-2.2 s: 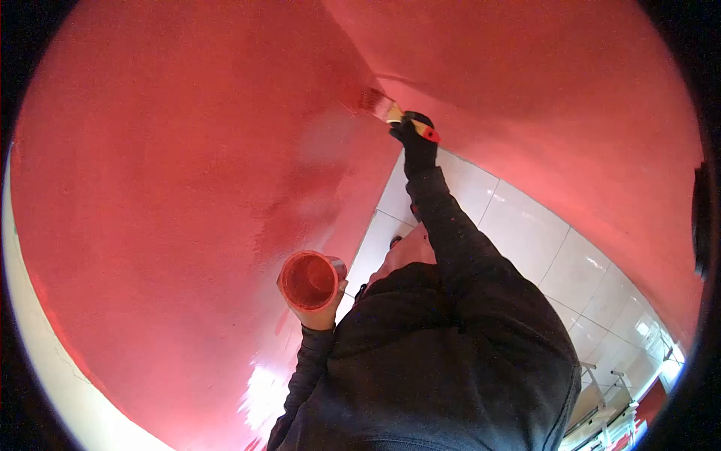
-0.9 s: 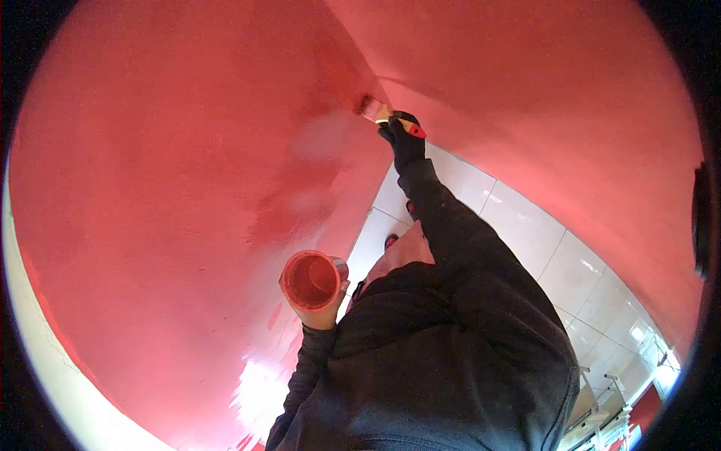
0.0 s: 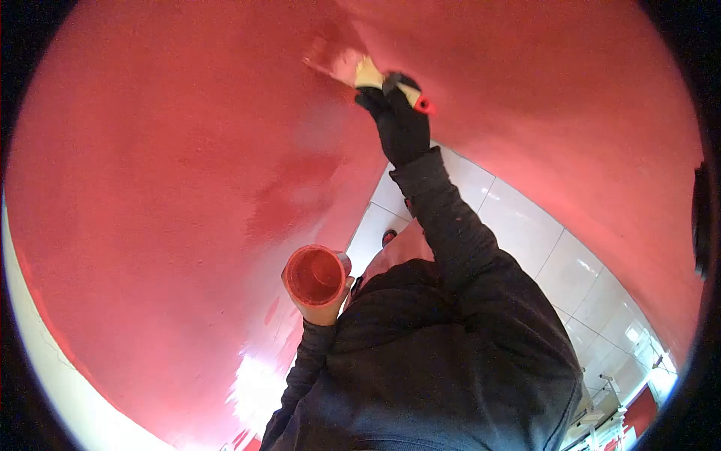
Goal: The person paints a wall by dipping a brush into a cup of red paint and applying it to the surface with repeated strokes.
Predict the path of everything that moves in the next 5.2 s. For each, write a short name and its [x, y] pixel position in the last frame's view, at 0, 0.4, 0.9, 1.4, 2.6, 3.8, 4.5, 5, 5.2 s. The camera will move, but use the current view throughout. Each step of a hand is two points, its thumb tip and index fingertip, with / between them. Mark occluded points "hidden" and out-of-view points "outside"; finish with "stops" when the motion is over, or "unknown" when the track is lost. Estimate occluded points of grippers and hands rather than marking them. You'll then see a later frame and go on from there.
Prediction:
paintbrush with red-tipped wooden handle: [370, 77] [393, 126] [380, 116] [379, 119] [372, 130] [374, 106] [396, 102] [401, 92] [399, 87]
right hand: [394, 87]/[388, 78] [398, 128]/[399, 124] [386, 122]/[387, 115] [390, 121]/[386, 116] [380, 137]/[379, 128] [378, 114]/[378, 104] [397, 104]/[398, 99] [406, 95]/[407, 89] [395, 93]/[397, 84]

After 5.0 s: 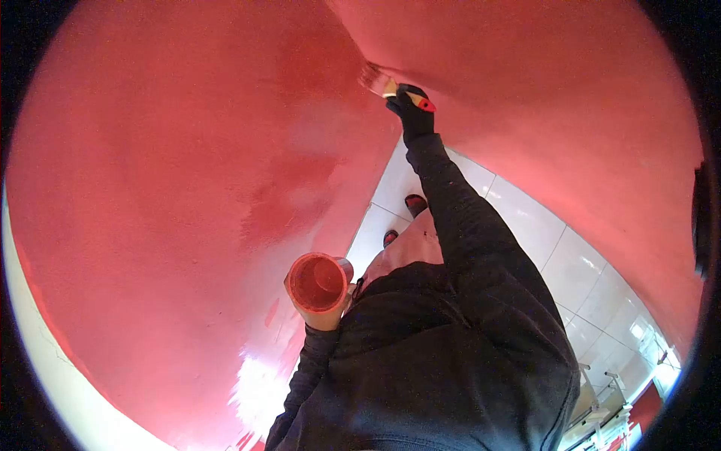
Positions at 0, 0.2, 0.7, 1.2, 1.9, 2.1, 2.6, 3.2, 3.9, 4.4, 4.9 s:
paintbrush with red-tipped wooden handle: [395, 90] [393, 86] [400, 113] [356, 42] [326, 147] [335, 276] [308, 292] [313, 289] [387, 210] [386, 122] [389, 105]
red plastic paint cup: [319, 282] [319, 282] [319, 280] [317, 278] [316, 272] [320, 266] [332, 267] [328, 276] [330, 261] [305, 280] [308, 284]
left hand: [355, 287]/[303, 264] [355, 287]/[304, 264] [353, 286]/[300, 262] [353, 284]/[300, 260] [353, 276]/[299, 254] [358, 273]/[297, 244] [368, 281]/[315, 244] [364, 290]/[311, 253] [366, 268]/[311, 240] [337, 286]/[292, 264] [345, 282]/[294, 264]
right hand: [401, 93]/[402, 87] [389, 91]/[391, 83] [400, 112]/[399, 109] [381, 48]/[372, 41] [350, 157]/[344, 128] [339, 278]/[333, 259] [306, 305]/[313, 289] [308, 299]/[319, 286] [419, 199]/[402, 197] [396, 130]/[389, 129] [387, 107]/[381, 108]

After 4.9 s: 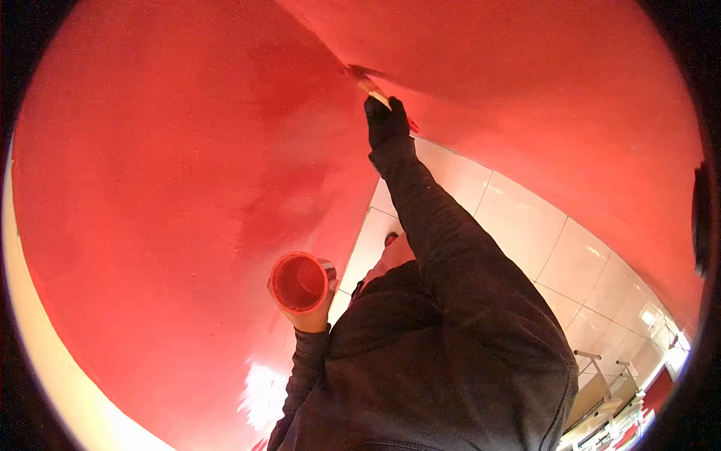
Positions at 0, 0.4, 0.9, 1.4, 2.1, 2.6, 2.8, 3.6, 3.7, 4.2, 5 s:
paintbrush with red-tipped wooden handle: [381, 99] [377, 102] [380, 110] [374, 105] [377, 113] [380, 109] [379, 90] [363, 104] [383, 110] [370, 78] [345, 45]
right hand: [379, 102]/[373, 104] [383, 103]/[372, 105] [388, 105]/[363, 104] [388, 104]/[367, 99] [383, 111]/[372, 111] [389, 106]/[371, 109] [390, 88]/[367, 88] [376, 104]/[365, 105] [389, 105]/[380, 105] [370, 82]/[375, 77] [366, 49]/[360, 48]

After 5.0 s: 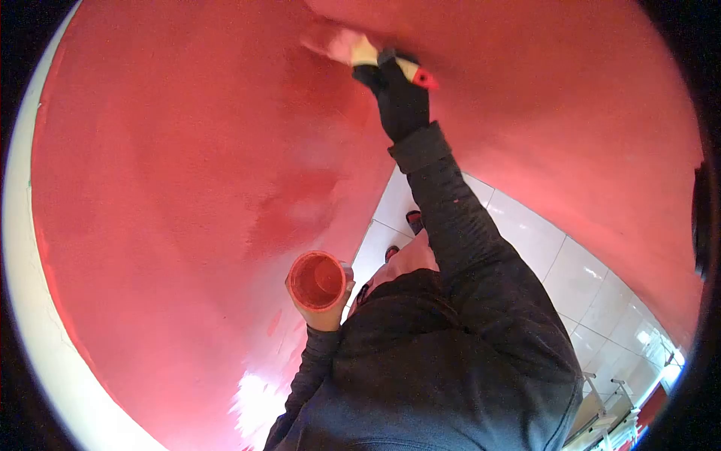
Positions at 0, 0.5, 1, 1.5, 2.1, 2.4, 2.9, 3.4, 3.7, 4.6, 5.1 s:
paintbrush with red-tipped wooden handle: [370, 56] [371, 78] [394, 149] [298, 89] [401, 182] [377, 210] [287, 306] [314, 325] [304, 323] [308, 302] [340, 222]
red plastic paint cup: [318, 281] [319, 281] [319, 284] [315, 295] [330, 310] [342, 279] [323, 293] [334, 317] [324, 320] [284, 323] [270, 332]
left hand: [355, 284]/[305, 264] [354, 284]/[305, 266] [354, 288]/[306, 270] [348, 301]/[303, 278] [353, 315]/[317, 293] [365, 290]/[332, 263] [349, 304]/[306, 274] [363, 324]/[314, 301] [353, 327]/[304, 306] [308, 327]/[272, 308] [288, 336]/[262, 321]
right hand: [389, 62]/[383, 61] [377, 80]/[378, 77] [394, 146]/[396, 144] [318, 100]/[316, 94] [410, 179]/[407, 178] [385, 204]/[387, 197] [283, 306]/[284, 295] [307, 330]/[313, 318] [301, 328]/[304, 318] [325, 290]/[321, 288] [346, 223]/[346, 219]

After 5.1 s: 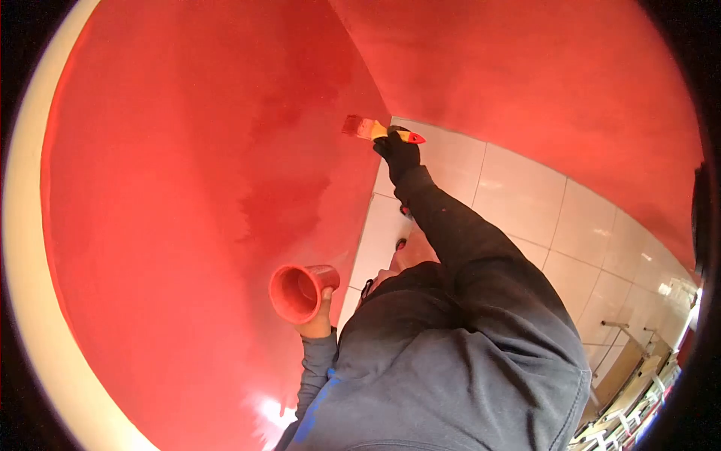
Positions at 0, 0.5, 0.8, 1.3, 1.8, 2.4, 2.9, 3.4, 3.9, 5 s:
paintbrush with red-tipped wooden handle: [382, 132] [357, 111] [348, 90] [356, 69] [322, 19] outside [331, 71] outside [338, 92] [334, 76]
red plastic paint cup: [302, 290] [283, 276] [272, 275] [271, 268] [268, 274] stops
left hand: [331, 289]/[289, 276] [309, 276]/[252, 262] [301, 275]/[242, 265] [304, 265]/[241, 257] [302, 268]/[238, 260] stops
right hand: [391, 130]/[388, 130] [363, 111]/[363, 109] [358, 93]/[359, 89] [357, 71]/[358, 69] [343, 23]/[337, 23] outside [343, 74]/[344, 72] outside [340, 90]/[341, 88] [347, 72]/[344, 72]

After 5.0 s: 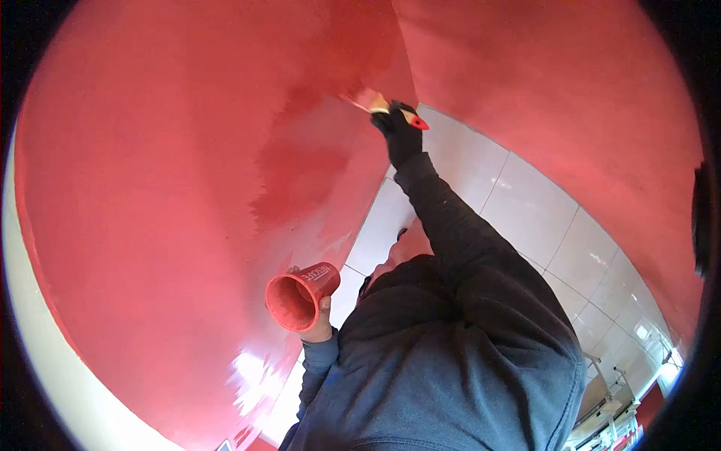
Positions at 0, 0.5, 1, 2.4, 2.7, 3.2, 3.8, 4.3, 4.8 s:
paintbrush with red-tipped wooden handle: [383, 108] [357, 42] [400, 139] [348, 206] [350, 205] [391, 180] [411, 114] [404, 102] [394, 77]
red plastic paint cup: [302, 297] [301, 292] [302, 284] [358, 216] [359, 217] [351, 222] [318, 253] [318, 258] [320, 261]
left hand: [331, 298]/[281, 277] [330, 297]/[281, 273] [331, 290]/[288, 266] [394, 226]/[338, 193] [393, 227]/[337, 194] [392, 227]/[329, 198] [360, 259]/[306, 234] [352, 260]/[299, 244] [355, 265]/[299, 248]
right hand: [396, 108]/[394, 104] [375, 53]/[366, 45] [405, 134]/[403, 133] [340, 213]/[351, 200] [343, 201]/[351, 190] [407, 146]/[405, 153] [422, 118]/[420, 116] [413, 101]/[411, 100] [410, 79]/[404, 77]

